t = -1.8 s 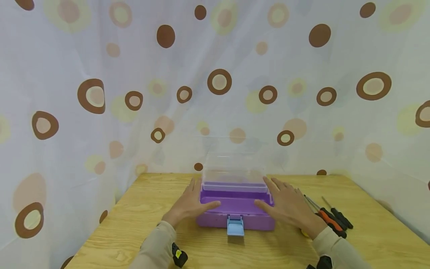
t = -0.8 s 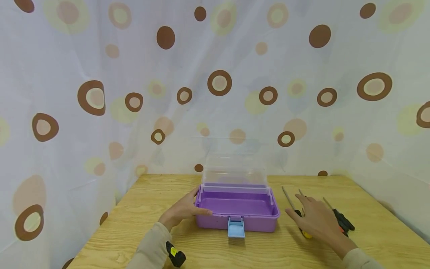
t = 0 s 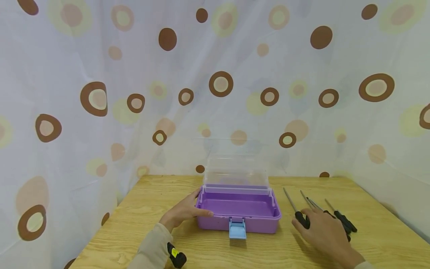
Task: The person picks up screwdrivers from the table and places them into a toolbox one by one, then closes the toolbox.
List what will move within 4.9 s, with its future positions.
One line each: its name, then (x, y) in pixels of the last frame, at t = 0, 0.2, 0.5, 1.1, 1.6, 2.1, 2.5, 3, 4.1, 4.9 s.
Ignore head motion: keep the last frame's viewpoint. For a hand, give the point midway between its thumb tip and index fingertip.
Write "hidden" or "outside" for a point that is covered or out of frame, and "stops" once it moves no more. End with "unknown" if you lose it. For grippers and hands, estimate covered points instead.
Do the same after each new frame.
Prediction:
long black and yellow screwdriver: (298, 214) (297, 215) (299, 215) (298, 214) (298, 213) (296, 211) (297, 207) (299, 201) (310, 189) (308, 185)
right hand: (297, 214) (298, 216) (300, 225) (302, 225) (306, 225) (308, 217) (309, 210) (315, 204) (332, 189) (334, 187)

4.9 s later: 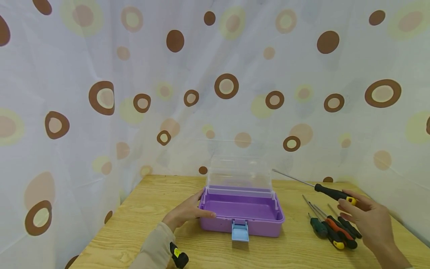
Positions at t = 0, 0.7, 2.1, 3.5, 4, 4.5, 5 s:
long black and yellow screwdriver: (318, 188) (296, 188) (252, 206) hidden hidden hidden hidden
right hand: (339, 192) (318, 190) (271, 198) (272, 198) (276, 196) (284, 197) (292, 197)

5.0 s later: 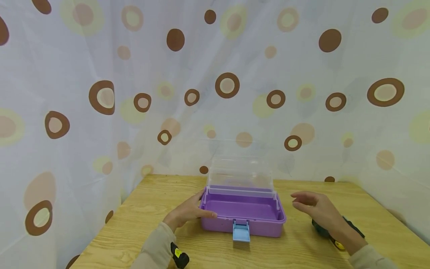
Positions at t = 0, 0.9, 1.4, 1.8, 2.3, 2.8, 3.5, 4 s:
right hand: (293, 197) (310, 201) (316, 204) (318, 209) (317, 216) (314, 223) (315, 222) (316, 219)

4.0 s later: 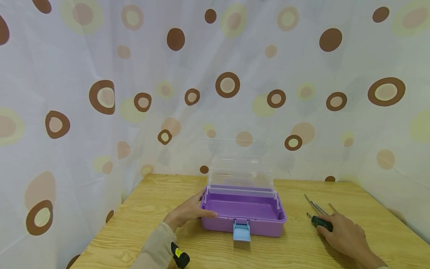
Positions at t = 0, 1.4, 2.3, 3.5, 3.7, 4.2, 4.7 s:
stubby green screwdriver: (318, 222) (316, 204) (303, 200) (260, 201) (261, 203) (259, 208) (261, 212)
right hand: (317, 219) (321, 199) (309, 195) (268, 195) (267, 197) (265, 201) (272, 192)

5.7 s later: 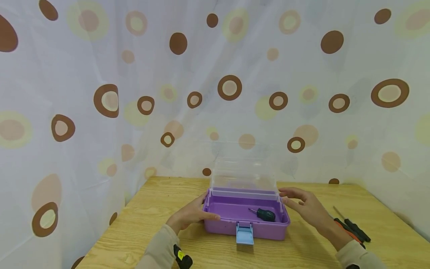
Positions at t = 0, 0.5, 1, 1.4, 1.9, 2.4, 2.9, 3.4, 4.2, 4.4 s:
right hand: (283, 191) (291, 192) (306, 196) (315, 203) (327, 211) (331, 219) (330, 227) (330, 235) (330, 233) (331, 230)

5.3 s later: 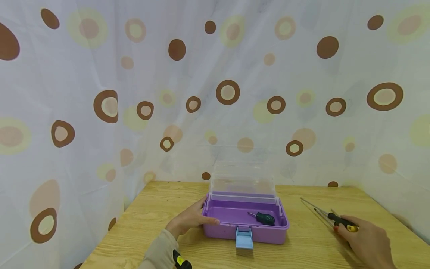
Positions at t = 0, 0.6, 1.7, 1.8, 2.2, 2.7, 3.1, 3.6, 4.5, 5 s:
long black and yellow screwdriver: (332, 217) (332, 210) (325, 197) (322, 197) (309, 196) (294, 195) (281, 198) (270, 204) (264, 223) (264, 223)
right hand: (337, 216) (343, 208) (341, 198) (338, 197) (325, 194) (310, 192) (295, 192) (284, 196) (274, 207) (280, 196)

